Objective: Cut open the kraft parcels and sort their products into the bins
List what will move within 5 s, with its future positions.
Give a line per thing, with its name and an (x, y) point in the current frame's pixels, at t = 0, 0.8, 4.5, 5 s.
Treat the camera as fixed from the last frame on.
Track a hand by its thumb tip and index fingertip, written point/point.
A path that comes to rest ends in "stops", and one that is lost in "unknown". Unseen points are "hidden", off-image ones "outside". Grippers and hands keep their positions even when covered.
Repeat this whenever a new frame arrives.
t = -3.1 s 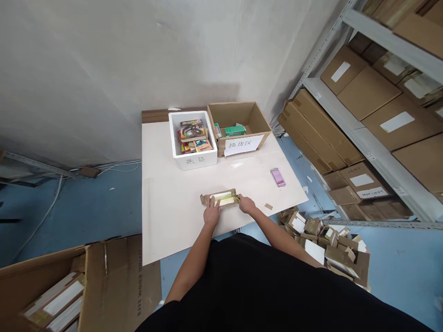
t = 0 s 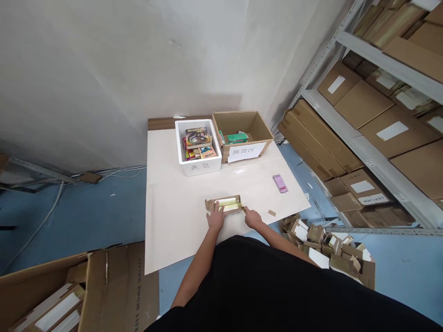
small kraft parcel with white label: (226, 205) (229, 202) (202, 207) (209, 201)
yellow and black utility knife: (244, 209) (237, 182) (220, 204) (223, 199)
left hand: (224, 213)/(225, 206) (216, 216)/(219, 205) (194, 214)/(191, 203) (215, 210)/(206, 197)
right hand: (248, 217)/(245, 209) (232, 188)/(240, 181) (216, 202)/(216, 205) (217, 198)/(218, 201)

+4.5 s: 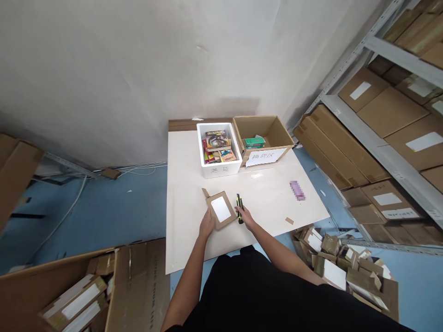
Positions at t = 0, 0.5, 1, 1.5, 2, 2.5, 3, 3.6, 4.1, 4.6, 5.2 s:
small kraft parcel with white label: (221, 209) (229, 204) (230, 205) (229, 206) (231, 205) (233, 204) (240, 204) (242, 204) (241, 204) (241, 202) (245, 197)
yellow and black utility knife: (239, 207) (243, 203) (240, 208) (228, 199) (239, 212) (254, 203) (256, 189) (257, 198) (261, 202) (256, 191) (260, 199)
left hand: (214, 216)/(210, 205) (233, 214)/(225, 200) (229, 212)/(220, 199) (232, 216)/(224, 200) (233, 215)/(224, 200) (234, 213)/(229, 203) (245, 220)/(241, 211) (244, 213)/(242, 204) (244, 213)/(242, 204) (236, 221)/(236, 205) (239, 207)/(241, 194)
right hand: (236, 205)/(235, 208) (238, 201)/(237, 204) (236, 206)/(236, 207) (231, 204)/(228, 195) (243, 219)/(238, 210) (250, 209)/(254, 200) (251, 194)/(258, 185) (260, 205)/(254, 197) (265, 210)/(258, 202) (250, 194)/(256, 188) (255, 204)/(261, 196)

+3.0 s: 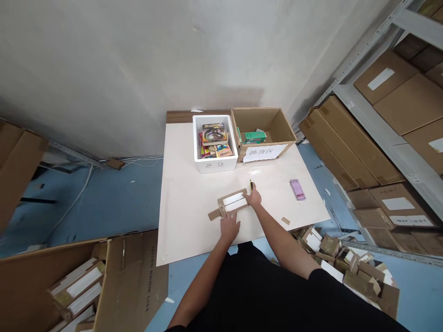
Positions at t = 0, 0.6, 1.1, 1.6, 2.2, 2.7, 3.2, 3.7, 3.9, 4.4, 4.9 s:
small kraft parcel with white label: (234, 202) (236, 202) (235, 202) (235, 200) (240, 195) (243, 198) (241, 200) (243, 197) (243, 197) (245, 200) (244, 201)
yellow and black utility knife: (251, 187) (251, 197) (254, 202) (251, 190) (255, 198) (256, 189) (266, 199) (276, 208) (280, 205) (285, 205) (285, 205)
left hand: (237, 219)/(234, 209) (237, 211)/(236, 202) (237, 211)/(236, 202) (228, 220)/(229, 203) (233, 205)/(236, 191) (242, 209)/(239, 200) (241, 209)/(237, 201) (239, 203)/(234, 195) (239, 204)/(233, 196) (243, 208)/(233, 201) (240, 209)/(235, 203)
right hand: (246, 192)/(254, 183) (255, 204)/(249, 195) (259, 210)/(253, 201) (245, 192)/(252, 186) (250, 202)/(257, 194) (258, 192)/(256, 185) unknown

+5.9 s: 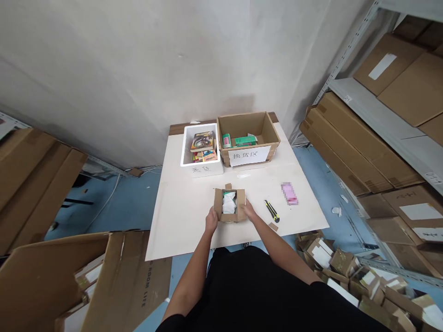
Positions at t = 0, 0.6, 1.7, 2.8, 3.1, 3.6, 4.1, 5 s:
small kraft parcel with white label: (229, 204) (229, 204) (229, 207) (227, 204) (228, 205) (228, 205) (228, 203) (203, 208)
green and white product box: (229, 202) (229, 202) (229, 202) (228, 207) (228, 207) (227, 209) (227, 205) (240, 200)
left hand: (213, 211)/(214, 208) (229, 215)/(229, 213) (227, 224)/(227, 215) (226, 225)/(229, 221) (224, 226)/(228, 225) (224, 225)/(227, 224) (225, 222)/(228, 214) (201, 225)/(203, 226)

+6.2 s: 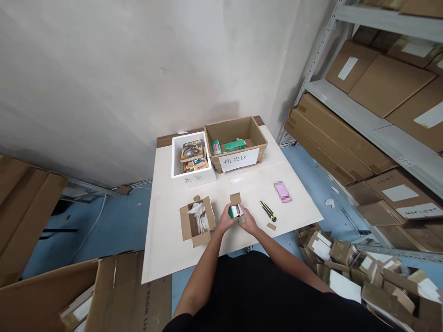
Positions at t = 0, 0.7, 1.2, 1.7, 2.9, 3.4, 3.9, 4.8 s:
white bottle with silver lid: hidden (228, 212) (229, 212) (232, 192) (226, 180) (230, 180) (228, 181) (226, 190)
left hand: (239, 217)/(234, 203) (221, 206)/(222, 200) (229, 221)/(229, 204) unknown
right hand: (241, 221)/(239, 205) (235, 211)/(231, 203) (228, 217)/(229, 207) (229, 189)/(230, 179) (224, 201)/(236, 164) (228, 202)/(242, 167) (227, 204)/(244, 168) (234, 205)/(237, 184)

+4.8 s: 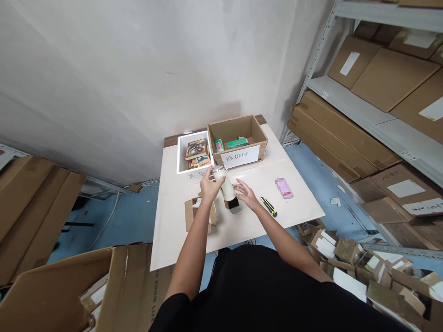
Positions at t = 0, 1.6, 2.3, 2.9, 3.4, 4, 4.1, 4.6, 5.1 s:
green and white product box: (233, 204) (231, 203) (231, 204) (231, 204) (228, 188) (213, 123) (217, 122) (246, 117) (254, 136)
white bottle with silver lid: (225, 184) (231, 203) hidden hidden hidden hidden hidden hidden hidden
right hand: (233, 198)/(236, 179) (235, 202)/(234, 200) (236, 207)/(234, 202) (236, 208)/(236, 200) (230, 190)/(231, 184) (214, 126)/(215, 117) (218, 125)/(219, 116) (247, 119)/(249, 109) (257, 126)/(261, 117)

